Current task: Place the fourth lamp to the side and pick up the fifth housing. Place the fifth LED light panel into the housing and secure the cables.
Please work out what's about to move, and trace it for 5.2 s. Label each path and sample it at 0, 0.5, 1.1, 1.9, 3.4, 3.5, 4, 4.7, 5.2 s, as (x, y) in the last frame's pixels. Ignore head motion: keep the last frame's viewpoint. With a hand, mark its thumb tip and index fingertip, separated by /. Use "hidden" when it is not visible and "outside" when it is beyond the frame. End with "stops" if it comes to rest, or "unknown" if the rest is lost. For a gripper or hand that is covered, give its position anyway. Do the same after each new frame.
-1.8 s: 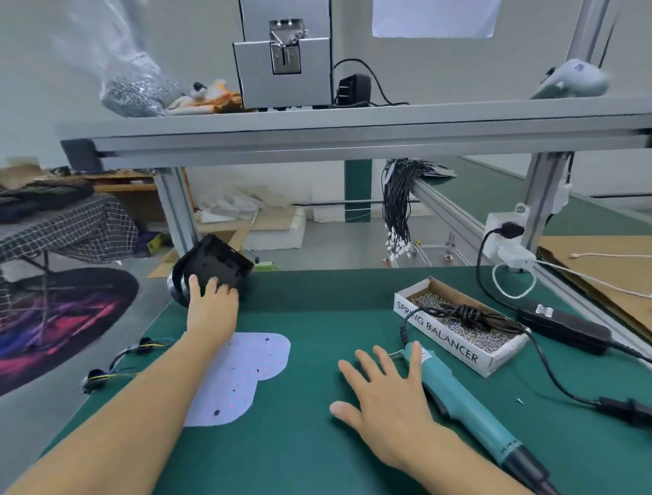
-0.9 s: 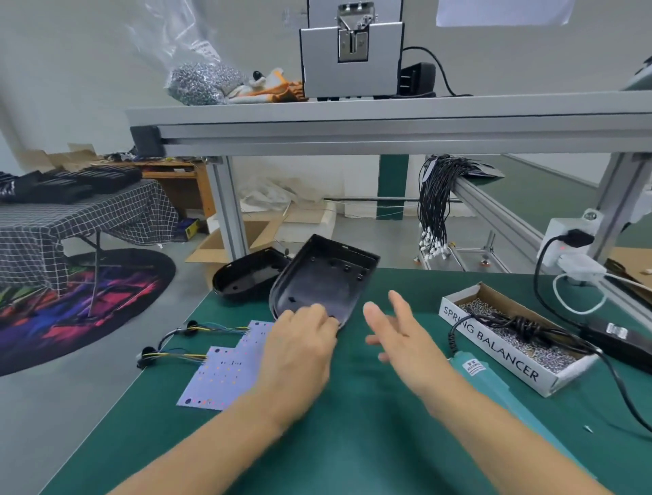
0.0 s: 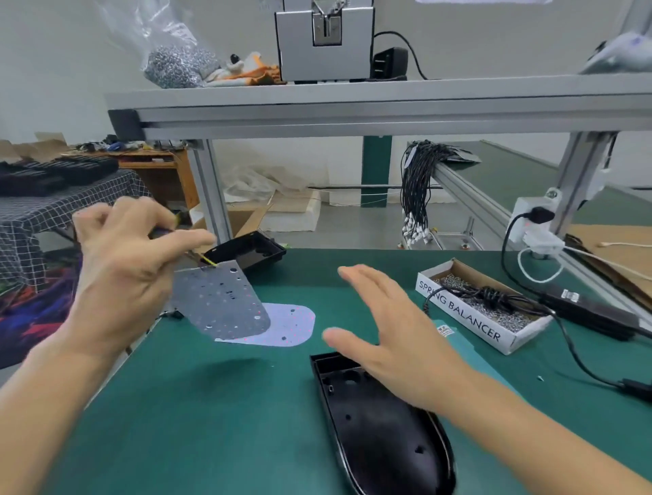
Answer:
black plastic lamp housing: (385, 429) (385, 429) (342, 371) (317, 345) (384, 400) (379, 405) (320, 286) (358, 310) (343, 286)
white LED panel with cable: (219, 300) (514, 363) (521, 449) (516, 468) (551, 377) (554, 377) (546, 377) (556, 378) (556, 378)
left hand: (178, 229)/(207, 227) (352, 252)/(365, 223) (307, 326)/(310, 324) (286, 316)/(308, 311) (416, 365)/(407, 365) (413, 371)/(407, 371) (274, 251)/(282, 249) (344, 282)/(340, 256) (309, 262)/(308, 245)
right hand: (321, 329)/(333, 256) (457, 282)/(459, 271) (459, 354)/(461, 336) (364, 305)/(358, 305) (411, 142)/(382, 173) (403, 125)/(379, 154) (481, 163)/(460, 179) (349, 257)/(371, 286) (361, 318)/(361, 324)

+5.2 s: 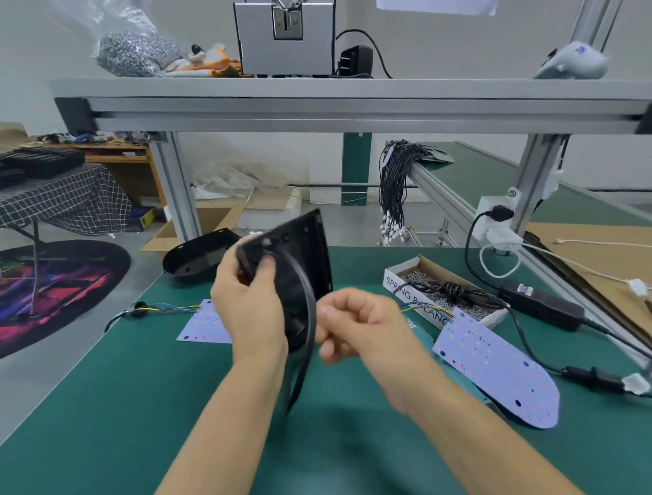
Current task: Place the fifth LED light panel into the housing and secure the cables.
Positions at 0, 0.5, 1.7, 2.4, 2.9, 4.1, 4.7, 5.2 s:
black plastic lamp housing: (290, 281) (303, 271) (323, 289) (313, 317) (368, 320) (352, 303) (343, 306) (373, 326)
white LED panel with cable: (496, 367) (496, 367) (496, 367) (526, 369) (491, 361) (469, 377) (393, 384) (419, 387)
left hand: (267, 258)/(265, 240) (276, 246)/(267, 232) (298, 270)/(292, 258) (282, 297)/(276, 291) (354, 297)/(350, 278) (342, 322)/(344, 271) (327, 290)/(333, 272) (366, 302)/(371, 283)
right hand: (315, 313)/(314, 319) (308, 360)/(305, 351) (342, 329)/(338, 302) (408, 368)/(386, 343) (358, 298)/(359, 270) (350, 301)/(339, 275) (382, 304)/(357, 265) (369, 276)/(382, 286)

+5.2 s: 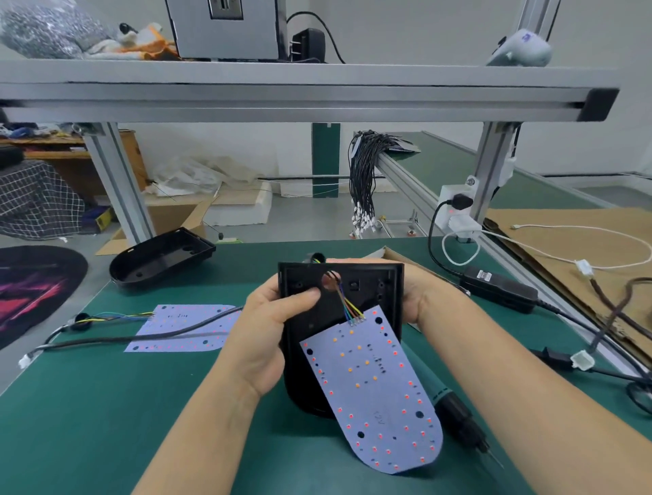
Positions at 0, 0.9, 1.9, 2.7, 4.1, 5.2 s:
black plastic lamp housing: (331, 327) (324, 362) (338, 347) (341, 356) (331, 369) (346, 388)
white LED panel with cable: (373, 390) (367, 381) (339, 350) (344, 359) (331, 369) (345, 385)
left hand: (322, 302)/(328, 281) (302, 291)/(313, 298) (308, 277)/(320, 296) (324, 305)/(330, 296) (319, 307)/(317, 297) (345, 369)/(340, 322)
right hand: (326, 274)/(338, 284) (372, 350)/(379, 359) (354, 338)/(376, 325) (348, 320)/(344, 300) (355, 310)/(348, 307) (343, 302)/(334, 314)

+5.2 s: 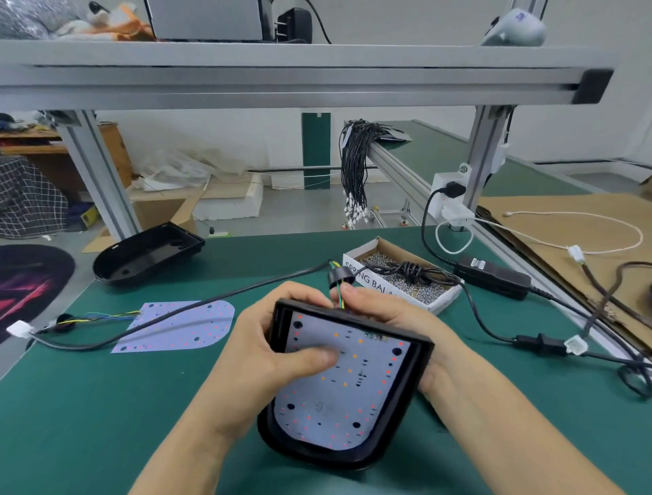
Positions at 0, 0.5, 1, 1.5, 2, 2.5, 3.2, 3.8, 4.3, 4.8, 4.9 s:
black plastic lamp housing: (341, 383) (347, 380) (337, 381) (347, 388) (346, 411) (346, 401) (360, 387) (341, 405) (341, 401) (332, 393) (331, 393)
white LED panel with cable: (339, 381) (345, 378) (336, 380) (343, 389) (344, 418) (344, 408) (359, 389) (331, 416) (331, 413) (322, 405) (321, 405)
left hand: (339, 364)/(334, 315) (346, 354)/(335, 313) (325, 351)/(314, 322) (313, 364)/(323, 335) (341, 290)/(357, 307) (339, 326)/(354, 341) (355, 392)/(355, 322) (341, 413)/(319, 337) (343, 407)/(321, 335) (334, 392)/(312, 327) (329, 392)/(311, 326)
right hand: (336, 295)/(327, 307) (347, 287)/(334, 302) (330, 287)/(337, 313) (329, 255)/(314, 277) (332, 260)/(324, 278) (344, 247)/(341, 271) (373, 234)/(358, 251) (356, 330)/(341, 331) (353, 340)/(330, 331) (345, 329)/(322, 338) (342, 334)/(319, 336)

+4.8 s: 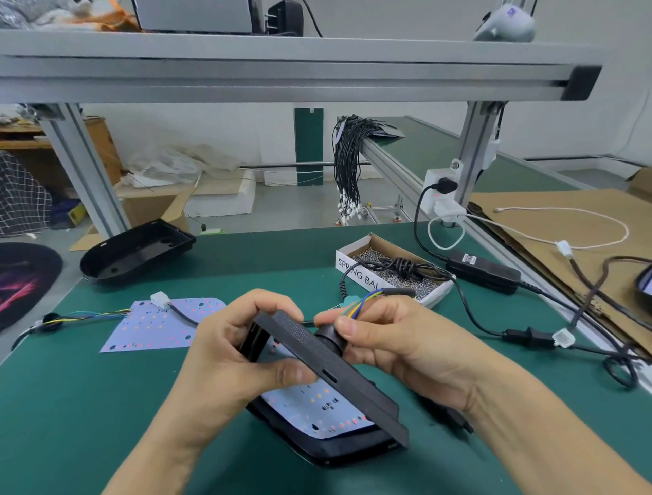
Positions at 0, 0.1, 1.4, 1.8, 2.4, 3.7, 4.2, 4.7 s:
black plastic lamp housing: (324, 390) (323, 390) hidden hidden (279, 388) (265, 391) (239, 392) (258, 392)
white LED panel with cable: (314, 402) (313, 402) hidden hidden hidden (259, 398) (258, 401) (257, 404)
right hand: (336, 326)/(314, 335) (334, 330)/(310, 333) (259, 285)/(261, 298) (271, 296)/(273, 299) (280, 312)/(271, 311) (280, 298)/(262, 306) (249, 311)/(235, 318) (274, 315)/(258, 320)

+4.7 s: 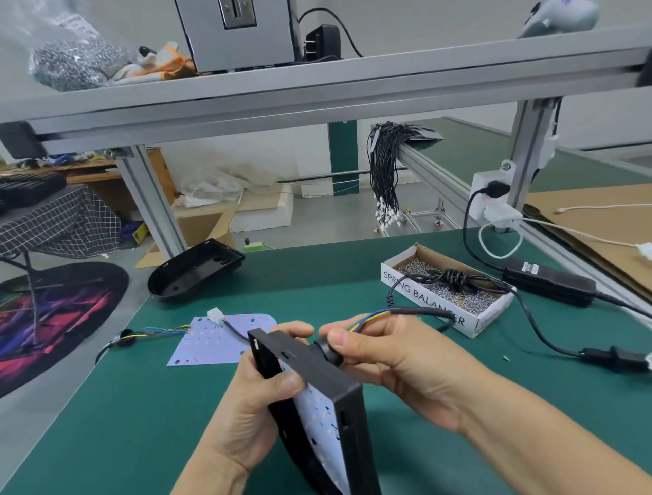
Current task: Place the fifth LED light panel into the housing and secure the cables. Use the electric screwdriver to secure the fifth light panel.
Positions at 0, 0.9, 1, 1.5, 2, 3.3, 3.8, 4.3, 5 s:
black plastic lamp housing: (318, 416) (337, 411) (338, 406) (329, 394) (314, 399) (298, 395) (323, 382) (350, 389) (340, 370)
white LED panel with cable: (318, 429) (342, 417) (344, 414) (334, 402) (322, 406) hidden (324, 384) (351, 389) (340, 372)
teal electric screwdriver: (479, 405) (479, 405) (479, 405) (479, 405) (479, 405) hidden (463, 380) (511, 359) outside
left hand: (311, 395)/(311, 334) (343, 391)/(327, 334) (341, 387)/(328, 335) (330, 377)/(331, 312) (313, 382)/(321, 338) (310, 340)/(301, 373) (306, 342)/(309, 345) (336, 340)/(324, 332) (321, 336)/(285, 302)
right hand: (331, 339)/(314, 343) (343, 336)/(320, 334) (347, 338)/(326, 336) (332, 331)/(329, 327) (330, 307)/(336, 327) (293, 322)/(287, 321) (442, 394)/(454, 350) (491, 400)/(489, 378) (629, 284)/(648, 268)

